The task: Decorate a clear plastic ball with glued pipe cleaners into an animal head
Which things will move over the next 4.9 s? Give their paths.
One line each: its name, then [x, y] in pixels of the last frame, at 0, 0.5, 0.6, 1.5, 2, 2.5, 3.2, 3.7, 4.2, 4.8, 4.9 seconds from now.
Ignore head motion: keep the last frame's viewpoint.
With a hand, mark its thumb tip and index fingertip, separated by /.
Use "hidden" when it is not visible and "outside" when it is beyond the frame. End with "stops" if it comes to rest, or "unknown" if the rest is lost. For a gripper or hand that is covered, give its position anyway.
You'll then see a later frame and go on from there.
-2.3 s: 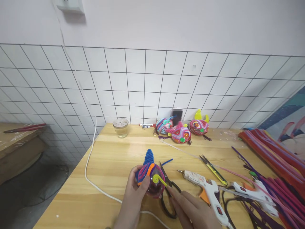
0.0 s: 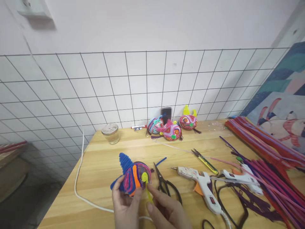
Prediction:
clear plastic ball decorated with pipe cleaners and blue ears: [136, 177] [136, 176] [137, 175] [157, 177] [155, 194] [151, 198] [151, 197] [150, 194] [149, 194] stops
yellow pipe cleaner: [148, 188] [150, 184] [151, 182] [167, 172] [157, 199] [153, 209] [153, 204] [155, 198] stops
left hand: [137, 184]/[124, 177] [132, 182]/[122, 177] [133, 182]/[118, 175] unknown
right hand: [150, 203]/[143, 185] [153, 197]/[147, 180] [156, 194]/[149, 180] [160, 190]/[167, 173] [160, 211]/[161, 195] [162, 216]/[156, 204] [160, 211]/[156, 203] [167, 213]/[158, 198] [168, 211]/[157, 199] [165, 211]/[152, 199] [164, 211]/[152, 197]

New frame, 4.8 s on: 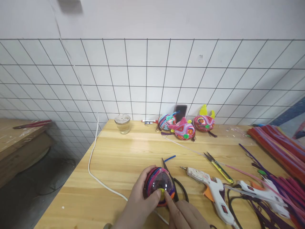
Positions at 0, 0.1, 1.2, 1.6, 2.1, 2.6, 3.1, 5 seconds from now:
left hand: [160, 189]/[157, 168] [160, 188]/[156, 168] [160, 194]/[155, 165] [160, 196]/[155, 165] [161, 189]/[155, 165] [160, 192]/[156, 165] [160, 193]/[156, 164] [160, 188]/[154, 163]
right hand: [173, 207]/[162, 192] [173, 207]/[162, 190] [175, 206]/[165, 191] [175, 203]/[165, 191] [175, 204]/[166, 190] [176, 203]/[166, 191] [175, 203]/[166, 190] [170, 201]/[165, 191]

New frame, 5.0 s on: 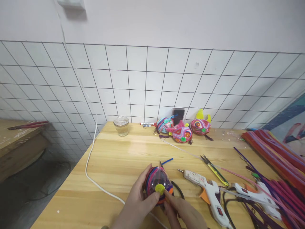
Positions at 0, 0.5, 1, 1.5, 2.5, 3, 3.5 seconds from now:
yellow pipe cleaner: [160, 189] [159, 187] [158, 186] [158, 188] [210, 189] [187, 169] [189, 165]
left hand: [158, 190]/[152, 165] [157, 187]/[151, 164] [156, 184]/[149, 164] [155, 180]/[149, 166] [154, 180]/[153, 170] [146, 173]/[152, 170] [146, 173]/[153, 172]
right hand: [167, 203]/[163, 193] [165, 203]/[164, 190] [164, 202]/[161, 188] [163, 204]/[158, 192] [183, 188]/[169, 183] [189, 200]/[187, 193] [182, 202]/[179, 184]

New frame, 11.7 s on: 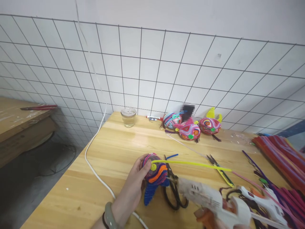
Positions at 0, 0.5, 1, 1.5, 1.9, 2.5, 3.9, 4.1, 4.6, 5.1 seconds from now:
clear plastic ball decorated with pipe cleaners and blue ears: [154, 170] [155, 171] [159, 175] stops
yellow pipe cleaner: [190, 164] [191, 169] [186, 180] [169, 179] [166, 178] [166, 176] [164, 177] [164, 177] stops
left hand: [150, 159]/[153, 156] [156, 168]/[152, 156] [162, 177]/[157, 159] [162, 178]/[156, 159] [162, 176]/[155, 159] [164, 173]/[155, 158] [160, 169]/[153, 160] [159, 169]/[153, 160] stops

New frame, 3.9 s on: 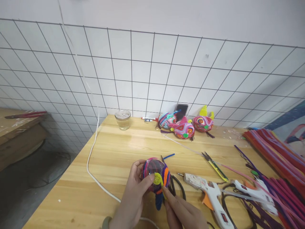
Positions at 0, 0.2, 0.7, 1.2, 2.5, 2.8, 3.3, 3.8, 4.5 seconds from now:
left hand: [155, 171]/[149, 163] [154, 171]/[148, 162] [153, 172]/[147, 163] [153, 171]/[149, 162] [155, 172]/[155, 165] [156, 174]/[155, 165] [156, 172]/[155, 164] [156, 171]/[154, 165] [150, 168]/[153, 167]

